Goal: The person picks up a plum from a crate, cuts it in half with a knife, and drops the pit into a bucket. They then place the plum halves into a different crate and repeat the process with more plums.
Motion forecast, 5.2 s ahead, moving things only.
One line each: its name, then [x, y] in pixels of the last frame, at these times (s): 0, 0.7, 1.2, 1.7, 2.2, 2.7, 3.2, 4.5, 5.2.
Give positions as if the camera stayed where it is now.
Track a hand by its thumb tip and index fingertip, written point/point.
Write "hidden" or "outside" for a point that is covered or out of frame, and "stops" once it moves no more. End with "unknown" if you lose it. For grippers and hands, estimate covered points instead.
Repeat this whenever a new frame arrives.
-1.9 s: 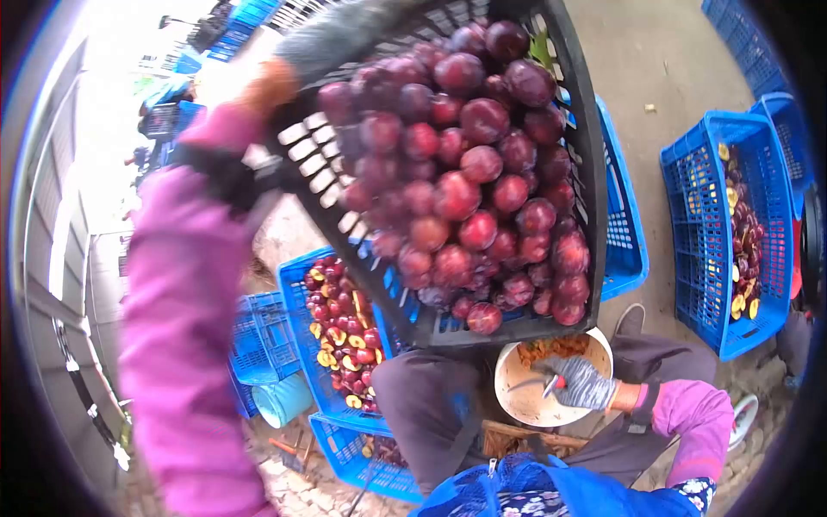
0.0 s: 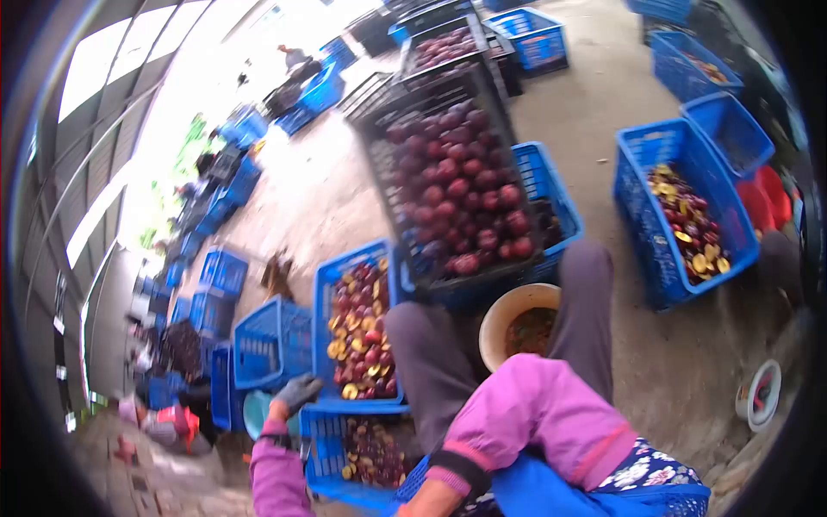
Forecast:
curved knife with red handle: hidden outside outside [478, 474] [550, 257] [511, 283] [489, 305] [485, 311] [490, 289]
dark red plum: hidden hidden hidden hidden hidden [455, 274] [465, 314] [477, 315] [472, 289]
left hand: [323, 382]/[323, 385] [337, 407]/[336, 404] [352, 404]/[355, 404] [419, 279]/[419, 271] [458, 218]/[442, 197] [442, 263]/[454, 260] [446, 305]/[466, 303] [463, 309]/[476, 303] [469, 288]/[474, 277]
right hand: outside outside outside [467, 514]/[455, 512] [531, 265]/[530, 267] [518, 288]/[507, 293] [492, 321]/[491, 316] [485, 327]/[491, 321] [491, 318]/[486, 296]

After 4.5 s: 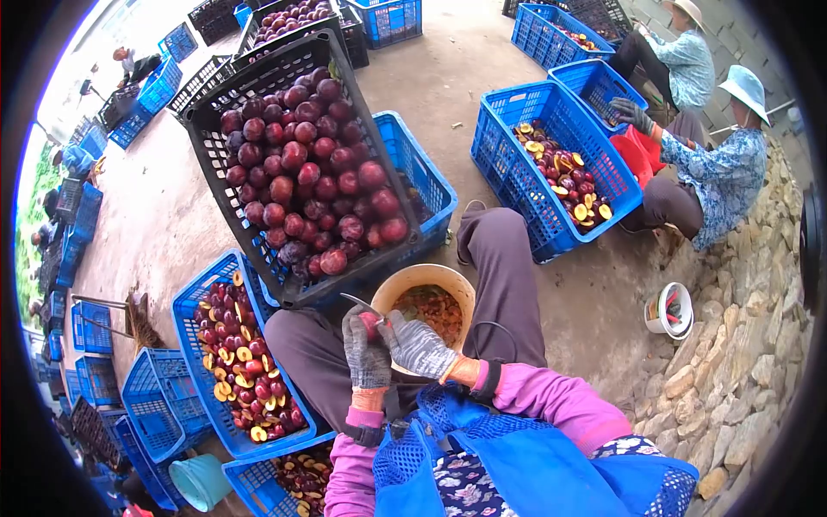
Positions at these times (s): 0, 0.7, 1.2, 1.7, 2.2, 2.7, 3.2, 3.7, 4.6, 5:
curved knife with red handle: [376, 315] [379, 292] [437, 261] [634, 290] [406, 297] [398, 330] [393, 324] [392, 315] [386, 295] [387, 289]
dark red plum: [370, 324] [360, 300] [341, 294] [386, 295] [361, 315] [373, 315] [379, 311] [379, 302] [363, 281] [368, 275]
left hand: [352, 322]/[363, 310] [357, 299]/[358, 283] [318, 289]/[337, 280] [364, 285]/[390, 281] [330, 310]/[364, 299] [348, 314]/[372, 301] [356, 311]/[370, 294] [365, 301]/[368, 279] [370, 281]/[340, 259] [374, 273]/[351, 253]
right hand: [383, 334]/[386, 324] [391, 326]/[377, 302] [443, 288]/[436, 295] [634, 284]/[626, 289] [412, 331]/[409, 320] [403, 347]/[403, 337] [396, 336]/[403, 330] [395, 332]/[395, 315] [396, 315]/[397, 306] [398, 313]/[392, 296]

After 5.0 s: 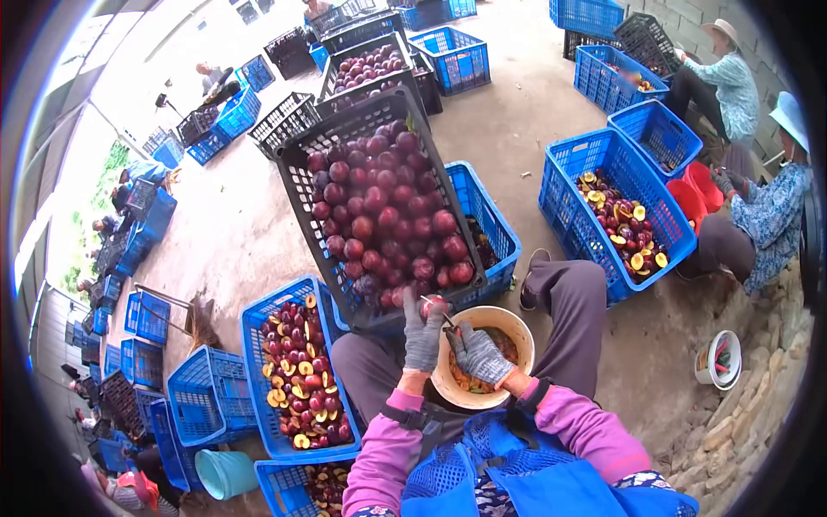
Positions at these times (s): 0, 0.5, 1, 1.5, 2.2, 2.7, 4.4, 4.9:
curved knife with red handle: [450, 324] [456, 332] [452, 334] [449, 346] [434, 290] [418, 290] [426, 295] [426, 295]
dark red plum: [434, 309] [446, 320] [450, 318] [423, 327] [379, 330] [395, 330] [434, 350] [418, 365]
left hand: [439, 308]/[421, 289] [438, 304]/[441, 299] [462, 317]/[436, 291] [438, 338]/[407, 284] [384, 324]/[387, 319] [377, 313]/[394, 323] [408, 329]/[426, 339] [375, 362]/[389, 360]
right hand: [457, 346]/[453, 331] [455, 341]/[451, 337] [465, 349]/[465, 341] [447, 363]/[448, 356] [443, 299]/[444, 285] [430, 297]/[427, 281] [445, 350]/[439, 351] [450, 339]/[440, 360]

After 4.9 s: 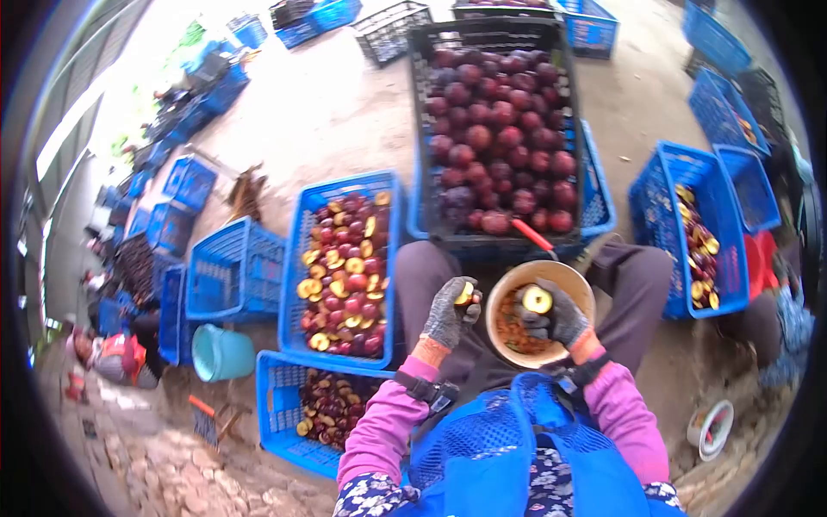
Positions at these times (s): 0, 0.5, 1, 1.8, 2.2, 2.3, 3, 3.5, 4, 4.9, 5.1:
curved knife with red handle: [525, 230] [525, 230] [525, 230] [521, 227] [519, 228] [518, 228] [555, 261] [559, 274] [541, 282] [536, 293] [529, 290]
dark red plum: [500, 297] [473, 297] [348, 358] hidden hidden hidden hidden hidden hidden hidden hidden
dark red plum: hidden hidden hidden [495, 221] [495, 221] [495, 221] [494, 215] [488, 218] [513, 280] [524, 294] [523, 288]
left hand: [457, 280]/[470, 282] [410, 272]/[434, 271] [340, 347]/[350, 345] [352, 390]/[349, 396] [367, 262]/[361, 258] [373, 258]/[366, 253] [513, 221]/[495, 200] [489, 206]/[495, 206] [491, 261]/[519, 261] [515, 274]/[530, 278] [524, 274]/[526, 270]
right hand: [541, 282]/[526, 300] [516, 313]/[503, 300] [461, 262]/[449, 278] [546, 238]/[549, 225] [528, 239]/[533, 223] [527, 236]/[533, 220] [557, 270]/[555, 268] [569, 280]/[556, 283] [546, 312]/[546, 302] [538, 316]/[537, 299] [534, 312]/[537, 299]

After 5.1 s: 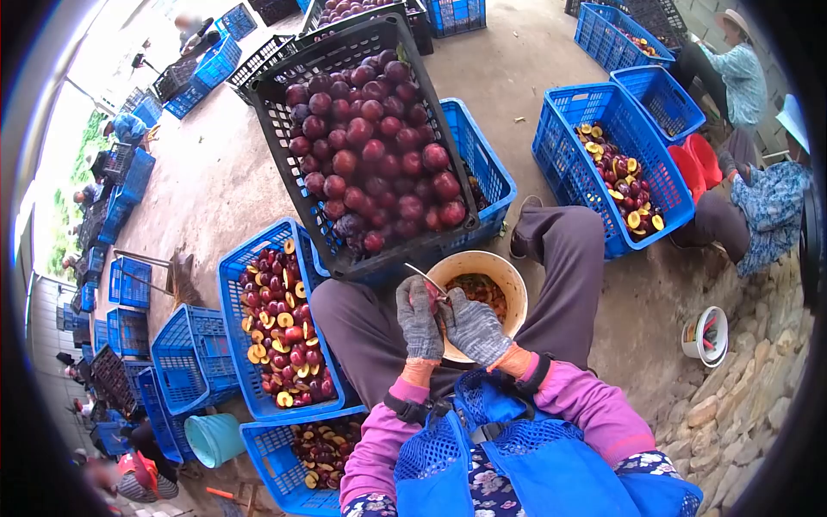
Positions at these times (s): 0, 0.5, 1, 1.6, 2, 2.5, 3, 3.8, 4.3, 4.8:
curved knife with red handle: [441, 293] [436, 278] [440, 303] [445, 298] [445, 290] [439, 293] [437, 292] [442, 294] [452, 300] [396, 236]
dark red plum: [428, 296] [423, 284] [413, 284] [431, 283] [429, 278] [415, 279] [413, 275] [418, 274] [379, 277] [371, 298]
left hand: [417, 286]/[421, 280] [411, 273]/[420, 267] [377, 274]/[415, 270] [410, 268]/[423, 262] [410, 264]/[431, 271] [402, 274]/[404, 262] [420, 272]/[393, 254] [431, 274]/[399, 249] [392, 292]/[382, 245] [341, 280]/[363, 285]
right hand: [445, 316]/[446, 302] [432, 308]/[428, 296] [445, 326]/[443, 313] [447, 316]/[447, 301] [448, 303]/[448, 285] [440, 307]/[445, 295] [436, 310]/[434, 299] [443, 309]/[441, 298] [448, 317]/[451, 310] [396, 239]/[390, 227]

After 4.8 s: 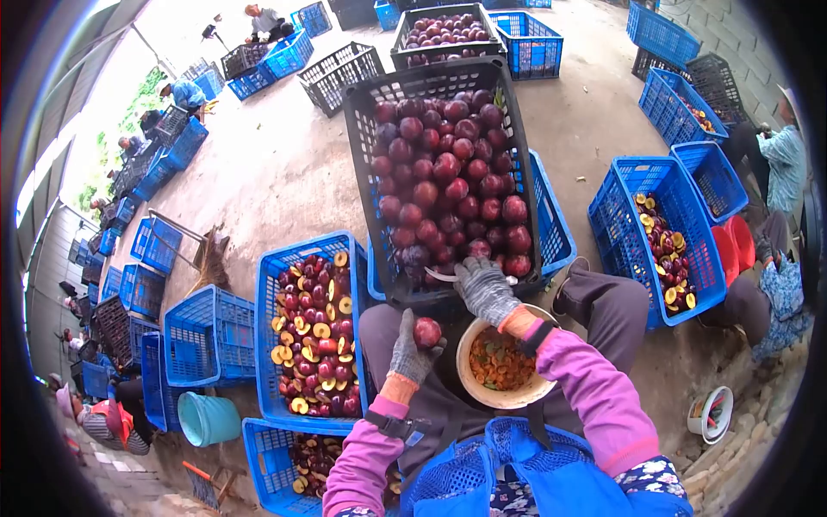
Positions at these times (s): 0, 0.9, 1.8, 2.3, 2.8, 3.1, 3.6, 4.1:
dark red plum: [426, 332] [501, 342] [493, 326] [455, 354] [458, 370] [411, 383] hidden hidden
left hand: [406, 311]/[423, 319] [498, 328]/[493, 334] [466, 286]/[493, 302] [412, 352]/[421, 345] [316, 337]/[309, 329] [399, 380]/[415, 377] [281, 420]/[257, 419] [430, 307]/[425, 294]
right hand: [467, 282]/[463, 269] [503, 330]/[495, 334] [507, 327]/[495, 326] [488, 365]/[483, 341] [456, 364]/[444, 360] [417, 391]/[408, 374] [475, 319]/[475, 311] [475, 286]/[476, 282]

